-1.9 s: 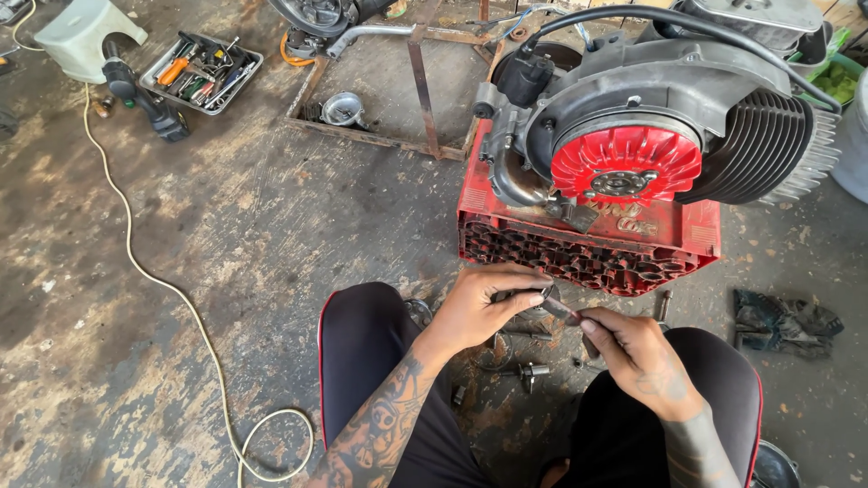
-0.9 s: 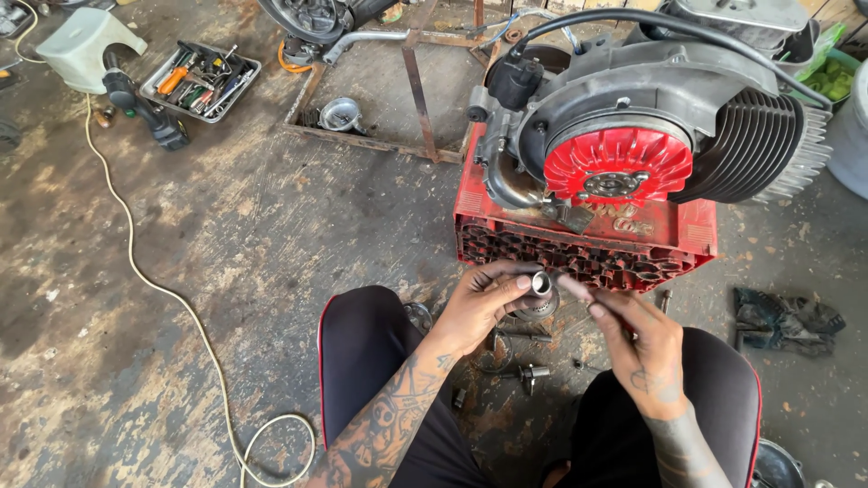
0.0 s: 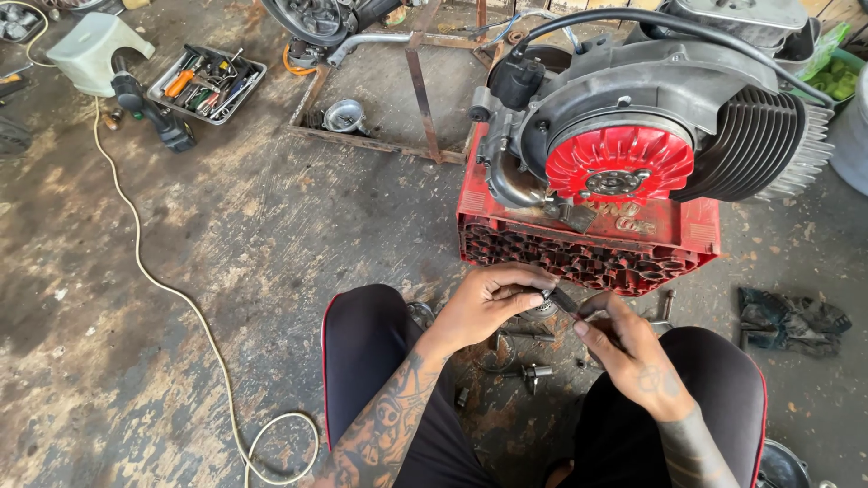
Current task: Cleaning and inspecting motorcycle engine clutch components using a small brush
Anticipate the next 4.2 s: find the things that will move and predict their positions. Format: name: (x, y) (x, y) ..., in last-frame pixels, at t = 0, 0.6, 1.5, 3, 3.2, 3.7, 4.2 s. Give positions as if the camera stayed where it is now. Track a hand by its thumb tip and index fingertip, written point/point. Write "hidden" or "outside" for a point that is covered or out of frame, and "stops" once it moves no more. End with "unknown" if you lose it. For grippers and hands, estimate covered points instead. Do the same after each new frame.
small flat file with red handle: (583, 316) (594, 313) (574, 326) (562, 364) (563, 366) (569, 372) (569, 371)
small cylindrical metal cup: (544, 293) (542, 279) (519, 284) hidden hidden hidden hidden
left hand: (537, 302)/(550, 285) (530, 287)/(538, 265) (516, 287)/(519, 264) (426, 340)/(430, 333) (426, 340)/(431, 334) (421, 344)/(426, 335) (426, 340)/(425, 326)
right hand: (581, 330)/(581, 320) (602, 319)/(586, 329) (576, 335)/(577, 325) (555, 366)/(557, 359) (556, 368)/(556, 362) stops

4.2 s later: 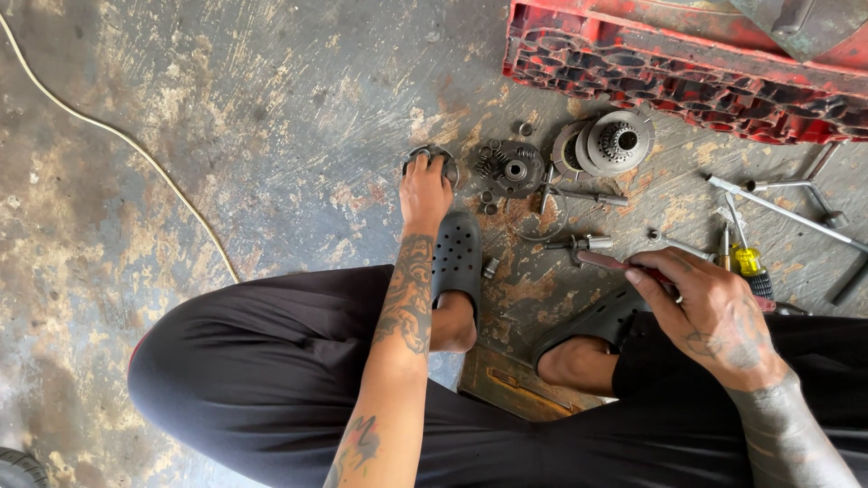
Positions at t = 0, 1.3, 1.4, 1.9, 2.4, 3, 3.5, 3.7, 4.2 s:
small flat file with red handle: (648, 277) (658, 246) (692, 245) (740, 337) (733, 320) (720, 316) (716, 302) (701, 302) (705, 299)
small cylindrical metal cup: hidden (491, 121) (503, 108) (662, 287) (646, 286) (621, 287) (612, 269) (606, 255) (602, 247)
left hand: (440, 178)/(438, 160) (496, 132)/(490, 113) (506, 130)/(508, 104) (638, 314)/(669, 264) (631, 309)/(651, 260) (605, 308)/(626, 266) (598, 289)/(614, 240) (590, 272)/(602, 235) (586, 262)/(600, 235)
right hand: (636, 279)/(635, 265) (654, 256)/(654, 237) (676, 255)/(679, 230) (717, 333)/(734, 311) (718, 325)/(719, 307) (712, 319)/(696, 308) (694, 300)/(696, 283) (686, 304)/(684, 286) (696, 296)/(696, 285)

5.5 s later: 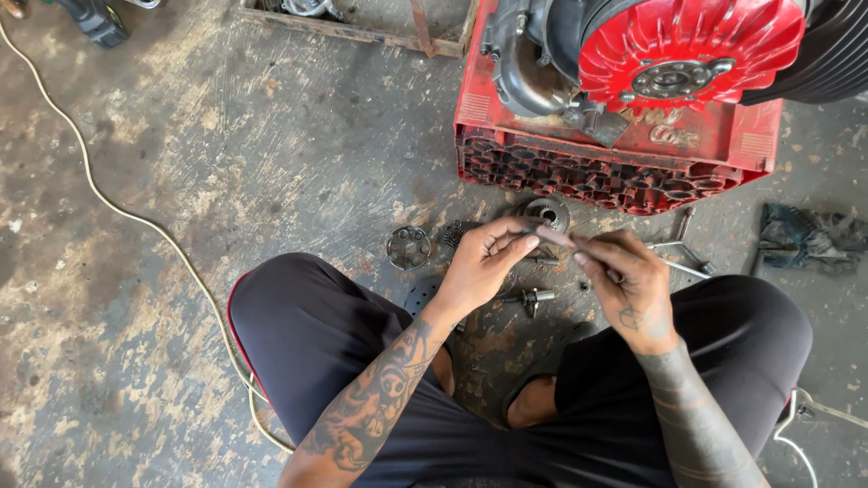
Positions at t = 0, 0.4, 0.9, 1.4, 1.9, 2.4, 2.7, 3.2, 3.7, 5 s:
small flat file with red handle: (585, 252) (596, 246) (586, 240) (595, 238) (598, 236) (589, 245) (578, 253) (585, 250) (589, 251) (575, 275)
small cylindrical metal cup: (537, 236) (544, 234) (536, 229) (535, 231) (529, 227) (536, 230) (530, 235) (530, 233) (532, 230) (524, 260)
left hand: (526, 243)/(535, 236) (531, 247)/(540, 236) (524, 234)/(533, 230) (523, 230)/(531, 229) (519, 227)/(526, 228) (530, 246)/(532, 240) (529, 245)/(532, 241) (524, 241)/(533, 234) (526, 245)/(531, 231) (518, 266)/(537, 236)
right hand: (577, 254)/(572, 242) (587, 248)/(583, 237) (577, 244)/(573, 232) (584, 240)/(583, 225) (593, 237)/(591, 225) (579, 249)/(577, 238) (570, 257)/(566, 245) (576, 253)/(571, 241) (582, 253)/(575, 242) (568, 285)/(565, 275)

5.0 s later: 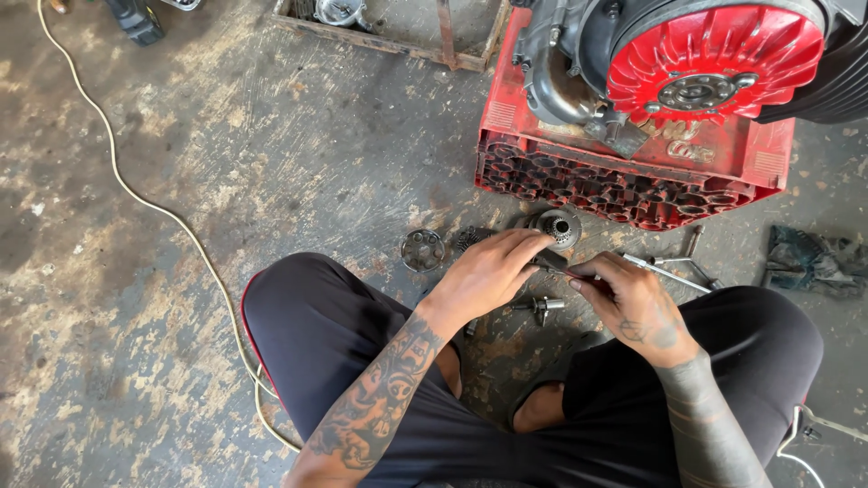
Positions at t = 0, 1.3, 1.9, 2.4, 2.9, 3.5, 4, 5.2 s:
small flat file with red handle: (586, 277) (586, 288) (586, 277) (601, 279) (611, 325) (625, 266) (610, 254) (607, 266)
small cylindrical metal cup: (537, 259) (544, 268) (542, 262) (549, 264) (546, 262) (516, 225) (515, 224) (552, 253)
left hand: (531, 265)/(551, 235) (545, 282)/(549, 256) (545, 272)/(546, 249) (553, 281)/(554, 256) (542, 277)/(550, 250) (499, 221)/(519, 206) (507, 215)/(519, 201) (541, 264)/(550, 257)
right hand: (578, 287)/(576, 276) (587, 281)/(580, 308) (588, 280)/(580, 280) (591, 292)/(591, 282) (582, 301)/(564, 322) (623, 263)/(614, 262) (598, 257)/(600, 248) (597, 266)/(588, 257)

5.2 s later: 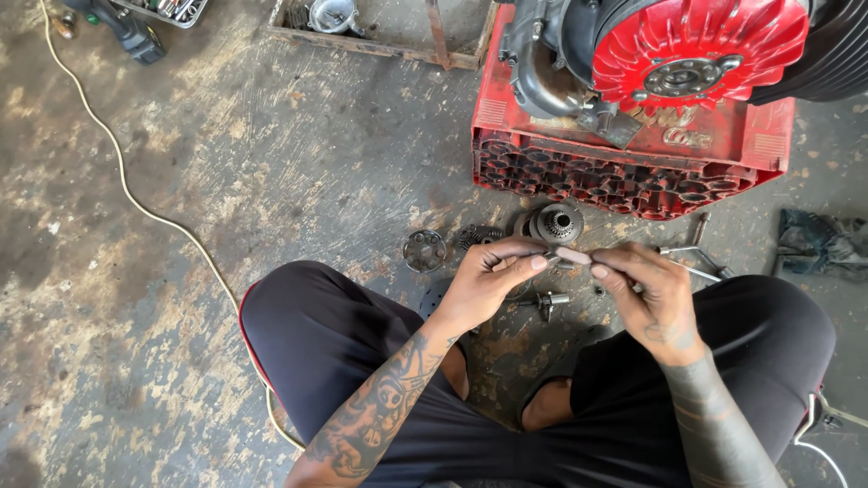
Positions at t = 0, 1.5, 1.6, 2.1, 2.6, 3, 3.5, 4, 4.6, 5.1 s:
small flat file with red handle: (605, 267) (616, 258) (634, 268) (603, 303) (584, 322) (601, 331) (606, 338) (608, 338) (605, 336) (603, 334)
small cylindrical metal cup: (549, 256) (508, 230) (454, 197) (320, 125) (435, 292) hidden hidden hidden hidden hidden
round metal clutch basket with holes: (425, 251) (425, 251) (425, 251) (425, 251) (425, 251) (425, 251) (425, 251) (425, 251) (442, 266) (458, 231)
left hand: (539, 267)/(548, 260) (492, 236)/(499, 227) (439, 206)/(447, 202) (321, 135)/(320, 107) (433, 301)/(438, 288) (448, 296)/(448, 292) (447, 296)/(446, 294) (446, 296)/(448, 292) (447, 318)/(445, 266) (463, 280)/(455, 231)
right hand: (595, 267)/(585, 259) (606, 262)/(609, 251) (628, 272)/(625, 256) (600, 305)/(594, 295) (578, 326)/(571, 316) (590, 338)/(584, 328) (592, 345)/(585, 336) (594, 343)/(586, 334) (585, 342)/(581, 333) (584, 340)/(577, 331)

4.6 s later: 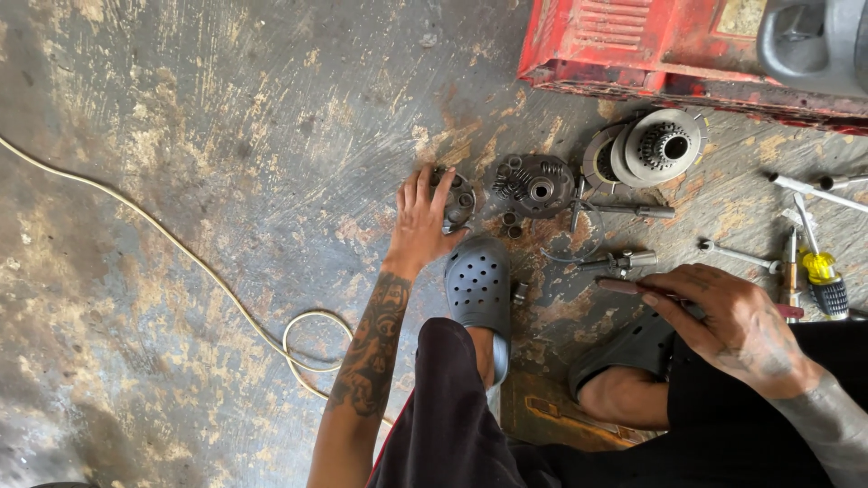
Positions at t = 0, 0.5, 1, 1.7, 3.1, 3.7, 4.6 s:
small flat file with red handle: (685, 298) (683, 300) (684, 301) (684, 299) (696, 295) (698, 293) (720, 376)
small cylindrical metal cup: hidden hidden hidden hidden (448, 170) (480, 189) outside
round metal clutch basket with holes: (445, 199) (458, 153) (470, 119) stops
left hand: (464, 230)/(449, 169) (477, 183)/(454, 122) (497, 145)/(463, 90) (488, 177)/(495, 156) (454, 184)/(447, 169) (475, 195)/(473, 185) outside
right hand: (655, 307)/(648, 288) (655, 309)/(643, 289) (652, 311)/(642, 290) (652, 308)/(643, 289) (666, 305)/(656, 286) (664, 301)/(659, 284) (708, 382)/(712, 361)

